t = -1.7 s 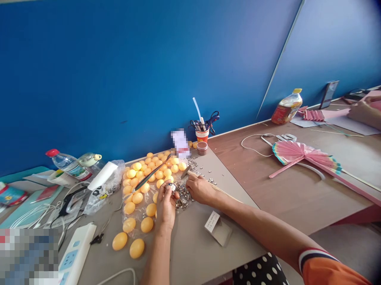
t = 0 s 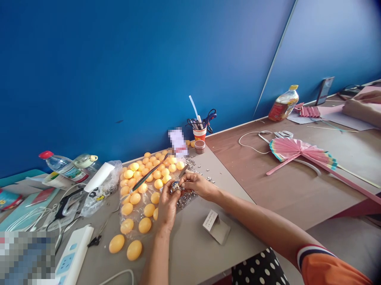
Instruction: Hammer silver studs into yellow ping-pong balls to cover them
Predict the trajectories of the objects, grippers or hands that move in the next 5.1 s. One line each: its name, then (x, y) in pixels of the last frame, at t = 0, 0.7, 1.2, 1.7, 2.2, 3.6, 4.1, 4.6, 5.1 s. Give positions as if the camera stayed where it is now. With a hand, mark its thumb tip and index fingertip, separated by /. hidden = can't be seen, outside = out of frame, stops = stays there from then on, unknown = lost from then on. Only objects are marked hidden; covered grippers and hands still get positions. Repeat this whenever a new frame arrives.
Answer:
right hand: (180, 186)/(181, 186) (180, 186)/(182, 185) (181, 187)/(182, 187) (182, 187)/(184, 187) (182, 188)/(185, 186) (188, 190)/(187, 192) (184, 179)/(186, 179) (182, 184)/(182, 181) (180, 187)/(182, 186)

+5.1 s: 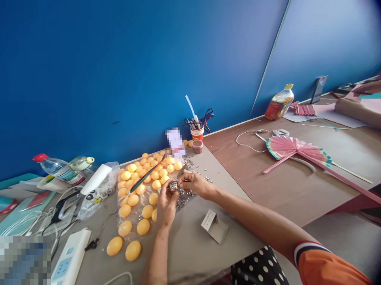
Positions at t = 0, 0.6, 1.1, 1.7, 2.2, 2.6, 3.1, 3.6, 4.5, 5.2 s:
silver-studded ping-pong ball: (173, 186) (174, 188) (175, 188) (168, 185) (167, 186) (168, 184) (166, 185) stops
left hand: (178, 189)/(172, 178) (177, 191)/(173, 180) (177, 192)/(173, 181) (172, 187)/(165, 177) (170, 186)/(165, 178) (169, 186)/(167, 182) (164, 185)/(163, 177) (163, 186)/(162, 182) (156, 185)/(160, 183) (163, 186)/(163, 181)
right hand: (178, 187)/(180, 187) (178, 188)/(181, 188) (180, 188)/(182, 187) (181, 184)/(183, 183) (187, 188)/(187, 190) (190, 190)/(189, 192) (187, 190)/(187, 191) (190, 189)/(189, 191) (188, 187)/(186, 189) (185, 184)/(184, 186)

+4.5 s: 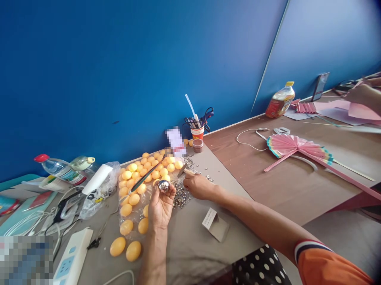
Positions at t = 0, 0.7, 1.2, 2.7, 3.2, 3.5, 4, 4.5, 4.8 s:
silver-studded ping-pong ball: (164, 186) (164, 184) (169, 186) (175, 188) stops
left hand: (157, 184)/(161, 182) (164, 185)/(164, 180) (166, 184)/(167, 176) (170, 184)/(173, 179) unknown
right hand: (189, 186)/(187, 188) (186, 183)/(185, 185) (180, 185)/(183, 185) (178, 190)/(183, 190) (177, 190)/(183, 191) (177, 190)/(184, 189) (178, 186)/(181, 186) (181, 192)/(174, 184) (180, 189)/(174, 184)

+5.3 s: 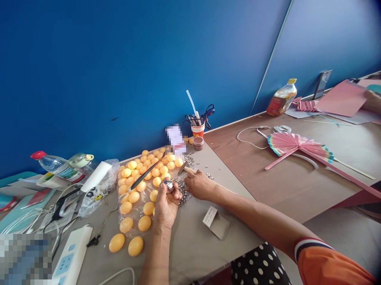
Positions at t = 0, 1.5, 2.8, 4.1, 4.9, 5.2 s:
right hand: (187, 186)/(188, 186) (185, 180)/(179, 182) (187, 189)/(187, 190) (185, 182)/(182, 186) (182, 179)/(179, 177) (180, 178)/(182, 179)

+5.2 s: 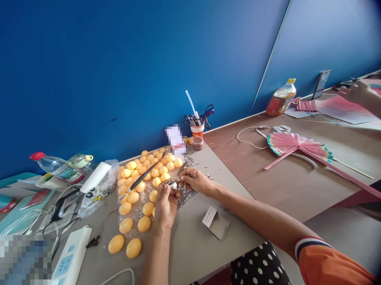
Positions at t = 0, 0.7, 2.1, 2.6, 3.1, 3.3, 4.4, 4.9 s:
left hand: (170, 182)/(171, 180) (169, 182)/(171, 176) (174, 182)/(174, 183) (175, 184)/(175, 184) (172, 183)/(174, 183) (172, 182)/(173, 183) (176, 183)/(175, 182) (179, 185)/(173, 178)
right hand: (179, 179)/(182, 179) (180, 182)/(181, 181) (179, 187)/(180, 187) (181, 187)/(183, 186) (180, 185)/(183, 184) (180, 186)/(181, 184) (180, 183)/(182, 183) (180, 183)/(183, 183)

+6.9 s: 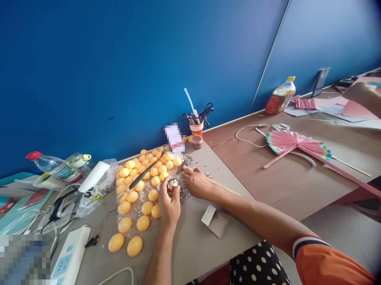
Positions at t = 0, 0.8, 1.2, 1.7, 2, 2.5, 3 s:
right hand: (186, 183)/(182, 181) (182, 178)/(182, 177) (179, 181)/(179, 180) (178, 186)/(179, 184) (178, 186)/(181, 184) (178, 184)/(180, 183) (179, 187)/(180, 187)

